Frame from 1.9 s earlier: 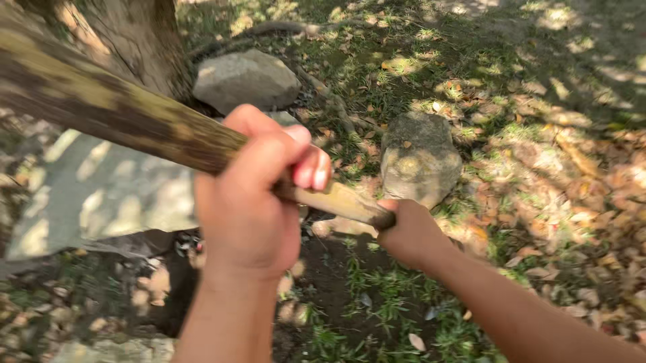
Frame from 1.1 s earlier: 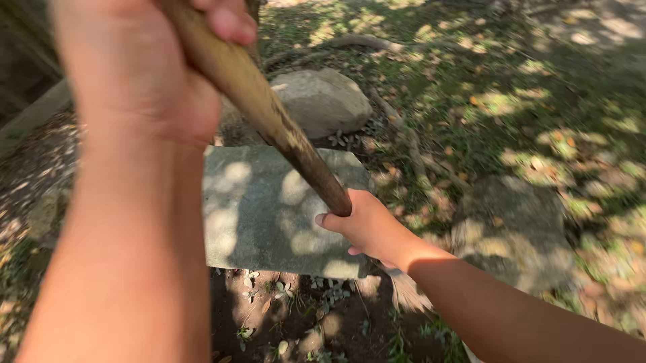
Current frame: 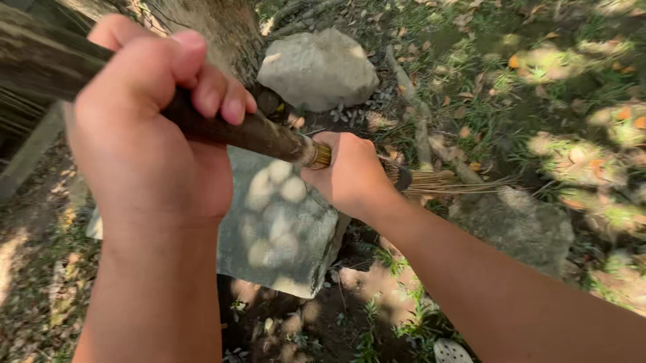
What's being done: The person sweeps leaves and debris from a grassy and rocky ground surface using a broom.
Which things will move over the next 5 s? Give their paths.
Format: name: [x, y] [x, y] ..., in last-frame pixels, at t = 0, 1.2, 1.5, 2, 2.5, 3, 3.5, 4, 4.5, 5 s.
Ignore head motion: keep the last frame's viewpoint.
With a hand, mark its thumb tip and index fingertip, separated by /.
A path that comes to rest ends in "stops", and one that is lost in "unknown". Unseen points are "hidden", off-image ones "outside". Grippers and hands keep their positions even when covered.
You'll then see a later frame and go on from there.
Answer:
wooden-handled stick broom: [288, 144] [325, 65] [310, 98] [332, 68] [330, 50] [314, 35] [342, 6] [310, 36] [196, 59] [170, 72]
left hand: [167, 62]/[143, 99] outside outside/[296, 2] outside outside outside outside outside outside outside/[98, 7]
right hand: [298, 178]/[305, 156] [333, 100]/[330, 90] [298, 135]/[305, 134] [314, 109]/[318, 108] [324, 96]/[332, 97] [316, 83]/[318, 77] [360, 60]/[361, 52] [319, 88]/[330, 91] [211, 100]/[221, 99] [194, 112]/[211, 117]

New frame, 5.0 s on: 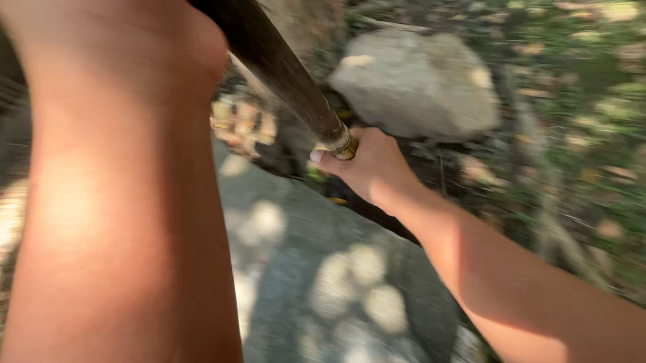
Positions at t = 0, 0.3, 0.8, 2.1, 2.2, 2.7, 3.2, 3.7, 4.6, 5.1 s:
wooden-handled stick broom: [321, 121] [357, 140] [249, 136] [282, 165] [279, 160] [281, 176] [284, 163] [274, 176] [343, 176] [347, 147]
left hand: outside/[245, 8] outside outside/[38, 96] [225, 113]/[218, 129] [163, 113]/[175, 133] [151, 97]/[142, 112] [232, 116]/[226, 133] [175, 115]/[179, 138] [309, 54]/[319, 85] [295, 52]/[284, 70]
right hand: [323, 166]/[338, 165] [349, 176]/[361, 170] [278, 161]/[277, 136] [299, 188]/[300, 171] [304, 181]/[313, 170] [294, 203]/[298, 188] [285, 180]/[289, 155] [281, 198]/[294, 186] [342, 211]/[354, 208] [365, 182]/[367, 165]

